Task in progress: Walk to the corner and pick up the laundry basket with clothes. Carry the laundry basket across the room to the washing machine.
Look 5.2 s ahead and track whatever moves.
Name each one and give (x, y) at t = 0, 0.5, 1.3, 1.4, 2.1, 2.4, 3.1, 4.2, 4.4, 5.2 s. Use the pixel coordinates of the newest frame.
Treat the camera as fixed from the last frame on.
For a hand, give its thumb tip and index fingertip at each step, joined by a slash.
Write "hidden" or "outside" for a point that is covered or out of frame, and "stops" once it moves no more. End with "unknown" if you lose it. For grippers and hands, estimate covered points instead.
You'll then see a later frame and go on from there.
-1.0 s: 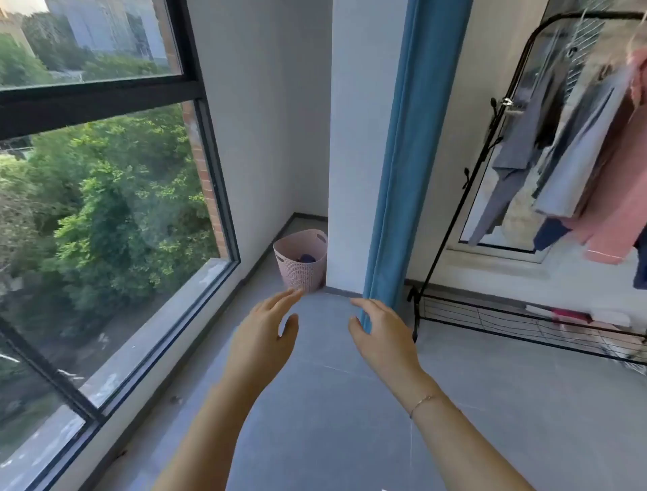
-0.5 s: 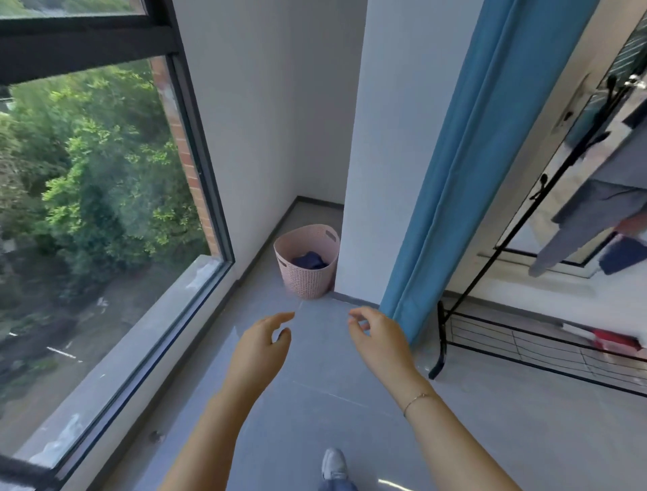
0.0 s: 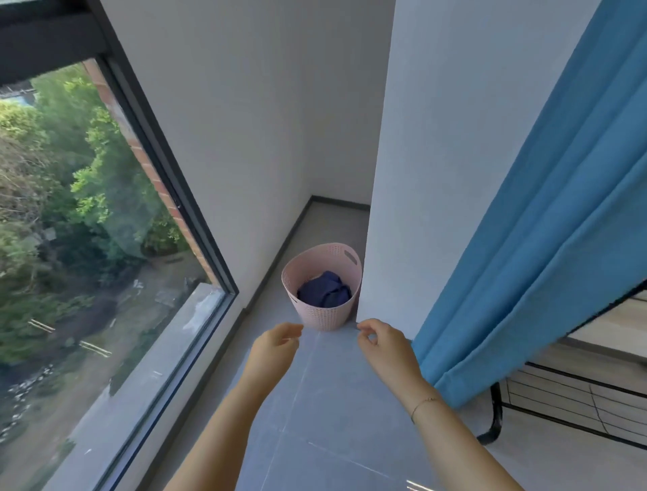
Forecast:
pink laundry basket with clothes: (322, 285) (322, 285) (322, 285) (325, 287) (305, 252) (289, 229) (258, 249) outside outside outside
left hand: (291, 342)/(304, 326) (286, 244)/(291, 243) (298, 297)/(297, 301) (296, 299)/(294, 301) (275, 261)/(274, 262) (252, 241)/(250, 237) (254, 267)/(251, 268) (299, 458)/(286, 487) outside outside
right hand: (362, 336)/(356, 327) (325, 245)/(323, 245) (321, 287)/(321, 288) (322, 291)/(321, 292) (330, 247)/(349, 247) (317, 235)/(314, 236) (312, 229)/(305, 236) (203, 386)/(162, 401) (195, 454)/(154, 487) outside

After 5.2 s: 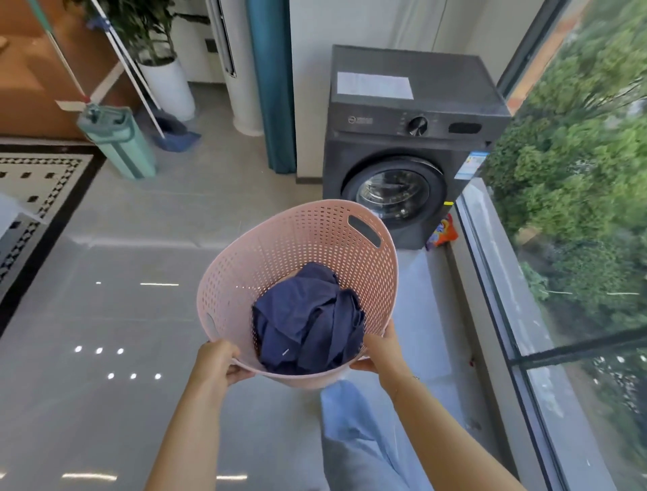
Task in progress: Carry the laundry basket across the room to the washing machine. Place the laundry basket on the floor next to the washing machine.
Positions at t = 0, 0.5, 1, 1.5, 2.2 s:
pink laundry basket with clothes: (300, 295) (261, 169) (245, 139) (268, 164) (279, 178)
left hand: (235, 362)/(240, 349) (220, 209)/(224, 205) (211, 165)/(213, 164) (244, 187)/(246, 184) (257, 193)/(247, 197)
right hand: (363, 339)/(367, 311) (303, 212)/(307, 204) (268, 167)/(276, 172) (281, 181)/(292, 184) (292, 199)/(299, 201)

